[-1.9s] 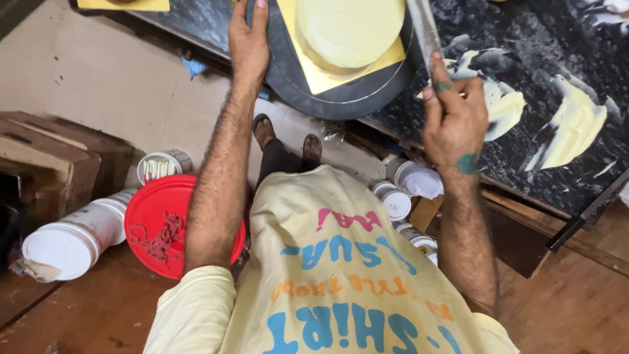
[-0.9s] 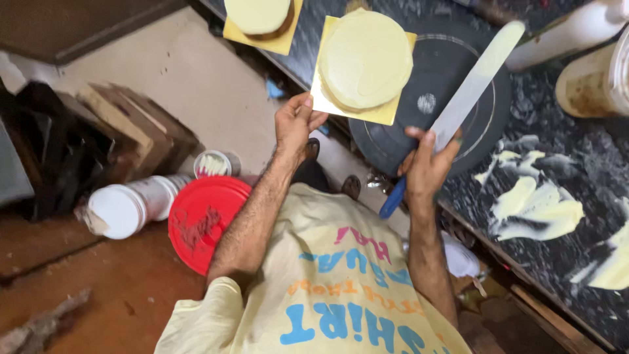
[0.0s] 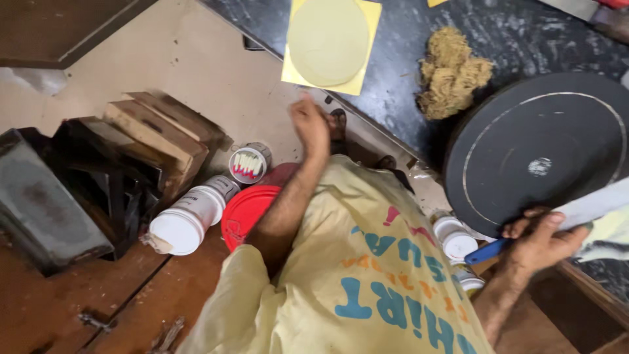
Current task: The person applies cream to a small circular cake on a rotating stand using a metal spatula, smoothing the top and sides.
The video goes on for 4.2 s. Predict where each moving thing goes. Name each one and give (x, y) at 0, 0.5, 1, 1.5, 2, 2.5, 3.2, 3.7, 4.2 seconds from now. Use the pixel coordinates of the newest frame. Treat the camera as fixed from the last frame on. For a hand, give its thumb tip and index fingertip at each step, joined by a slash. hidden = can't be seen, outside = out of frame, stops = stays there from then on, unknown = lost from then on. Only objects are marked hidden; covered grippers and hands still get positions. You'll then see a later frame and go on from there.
round cream cake on gold board: (329, 41) (328, 53) (480, 131) (485, 122) (505, 138) (479, 119) (533, 142) (529, 128) (518, 131)
dark round cake turntable: (540, 165) (586, 189) (586, 189) (586, 189) (586, 189) (542, 155) (514, 152) (502, 119) (504, 119)
metal spatula with blue handle: (575, 214) (586, 245) outside (564, 243) (544, 228) (551, 243) outside (563, 130) (537, 125)
left hand: (308, 91)/(316, 99) (276, 90)/(284, 76) (403, 149)/(403, 127) (412, 147)/(409, 136) (427, 166)/(417, 166) (402, 149)/(400, 131) (418, 137)/(400, 120) (470, 170)/(434, 144) (464, 162)/(444, 137)
right hand: (561, 212)/(564, 214) (553, 258)/(566, 251) (624, 294)/outside (553, 265)/(579, 256) (530, 255)/(528, 257) (527, 276)/(531, 272) outside outside/(596, 129) (589, 139)/(557, 122)

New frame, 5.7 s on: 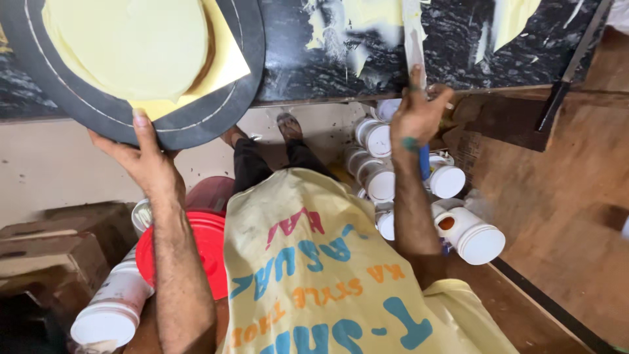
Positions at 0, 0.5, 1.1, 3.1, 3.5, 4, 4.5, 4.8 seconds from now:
round cream cake on gold board: (133, 47) (169, 63) (176, 78) (205, 89) (123, 75) (150, 90) (204, 95) (178, 91)
dark round cake turntable: (135, 47) (172, 69) (193, 59) (205, 94) (142, 77) (161, 96) (207, 96) (183, 97)
metal spatula with blue handle: (416, 61) (422, 75) (334, 45) (433, 109) (501, 110) (340, 101) (439, 107) (369, 107)
left hand: (139, 116)/(90, 116) (149, 120)/(95, 120) (146, 108)/(143, 107) (110, 103)/(83, 95) (72, 131)/(53, 119) (177, 165)/(167, 147) (176, 164)/(181, 144) (176, 165)/(175, 147)
right hand: (401, 93)/(407, 76) (431, 104)/(425, 85) (362, 78)/(349, 35) (439, 154)/(447, 138) (490, 144)/(500, 124) (347, 137)/(360, 114) (398, 142)/(406, 121) (371, 149)/(374, 136)

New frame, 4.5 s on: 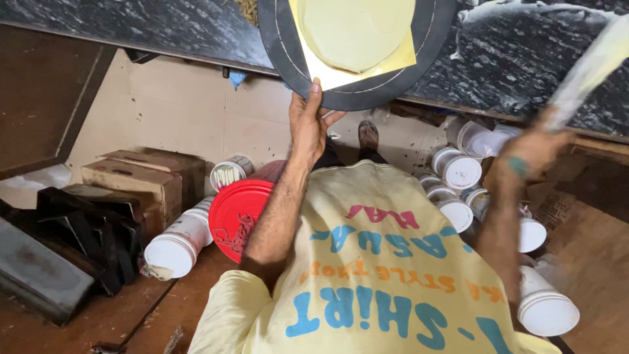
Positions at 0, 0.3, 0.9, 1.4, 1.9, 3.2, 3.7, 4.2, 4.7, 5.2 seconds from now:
round cream cake on gold board: (356, 28) (330, 29) (299, 43) (402, 7) (434, 3) outside outside (325, 15) (296, 8) (331, 7)
dark round cake turntable: (356, 31) (332, 35) (309, 49) (376, 30) (410, 3) outside (376, 15) (335, 23) (314, 10) (346, 13)
metal spatula with blue handle: (575, 90) (488, 86) (560, 103) (608, 49) outside outside (498, 18) (554, 103) (566, 83) (552, 88)
left hand: (315, 84)/(318, 75) (309, 92)/(308, 83) (290, 83)/(280, 71) (342, 68)/(326, 65) (409, 79)/(401, 65) (413, 55)/(404, 51) (348, 12)/outside (292, 50)/(288, 35) (276, 63)/(270, 48) (302, 68)/(295, 52)
right hand: (514, 127)/(528, 105) (479, 132)/(488, 117) (566, 141)/(566, 120) (626, 113)/(626, 62) outside outside (557, 20)/(493, 12) (547, 155)/(558, 126) (567, 108)/(576, 99) (512, 128)/(531, 108)

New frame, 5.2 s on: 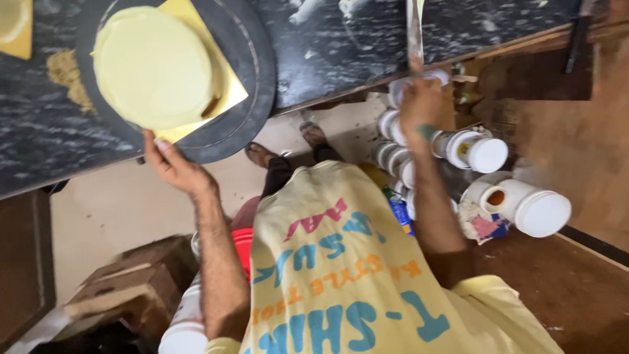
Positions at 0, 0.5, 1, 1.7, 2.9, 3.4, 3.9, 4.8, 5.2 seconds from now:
round cream cake on gold board: (157, 69) (134, 88) (202, 69) (207, 34) (199, 40) (196, 46) (185, 15) (177, 54) (175, 58)
dark round cake turntable: (177, 67) (156, 86) (204, 85) (203, 45) (196, 43) (198, 54) (206, 54) (180, 59) (179, 67)
metal spatula with blue handle: (415, 39) (416, 18) (382, 79) (182, 6) (181, 3) (178, 4) (221, 61) (322, 28) (228, 40)
left hand: (163, 142)/(149, 127) (126, 150)/(99, 148) (194, 123)/(174, 127) (244, 103)/(235, 101) (227, 78)/(206, 74) (212, 55)/(176, 58) (182, 32)/(149, 37) (134, 119)/(132, 111) (158, 131)/(158, 128)
right hand: (399, 92)/(407, 66) (434, 61)/(429, 40) (400, 111)/(394, 94) outside (197, 31)/(202, 40) (192, 35)/(201, 44) (227, 63)/(220, 69) (366, 95)/(352, 63) (280, 80)/(253, 54)

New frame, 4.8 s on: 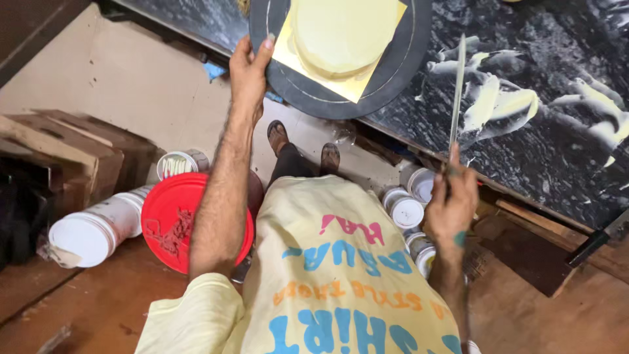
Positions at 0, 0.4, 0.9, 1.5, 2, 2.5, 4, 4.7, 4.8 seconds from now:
round cream cake on gold board: (342, 32) (344, 36) (360, 41) (362, 42) (358, 47) (362, 45) (375, 37) (332, 23) (352, 20)
dark round cake turntable: (340, 37) (340, 43) (345, 51) (355, 54) (356, 55) (346, 51) (360, 47) (340, 31) (362, 30)
metal spatula with blue handle: (456, 113) (408, 62) (419, 62) (404, 75) (399, 77) (372, 83) (372, 73) (551, 206) (514, 175)
left hand: (269, 41)/(267, 34) (280, 66)/(276, 63) (330, 129)/(319, 116) (270, 62)/(269, 53) (275, 37)/(277, 33) (288, 94)/(285, 88) (351, 170)/(347, 134) (306, 98)/(303, 82) (315, 99)/(312, 87)
right hand: (440, 180)/(454, 152) (416, 120)/(422, 89) (428, 117)/(435, 91) (414, 128)/(418, 103) (415, 135)/(416, 105) (393, 145)/(391, 112) (387, 138)/(390, 103) (506, 227)/(525, 225) (475, 208)/(486, 203)

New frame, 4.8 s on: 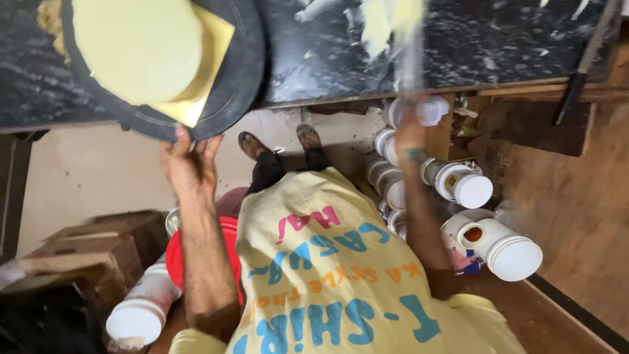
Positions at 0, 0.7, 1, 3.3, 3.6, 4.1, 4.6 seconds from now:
round cream cake on gold board: (143, 47) (133, 60) (99, 36) (167, 64) stops
dark round cake turntable: (163, 47) (156, 62) (127, 42) (183, 57) stops
metal spatula with blue handle: (413, 64) (362, 37) (347, 86) outside stops
left hand: (179, 131)/(174, 120) (157, 139)/(151, 128) (130, 129)/(124, 121) (165, 147)/(162, 136) stops
right hand: (410, 114)/(417, 102) (383, 78)/(392, 53) (373, 122)/(373, 127) outside outside outside unknown

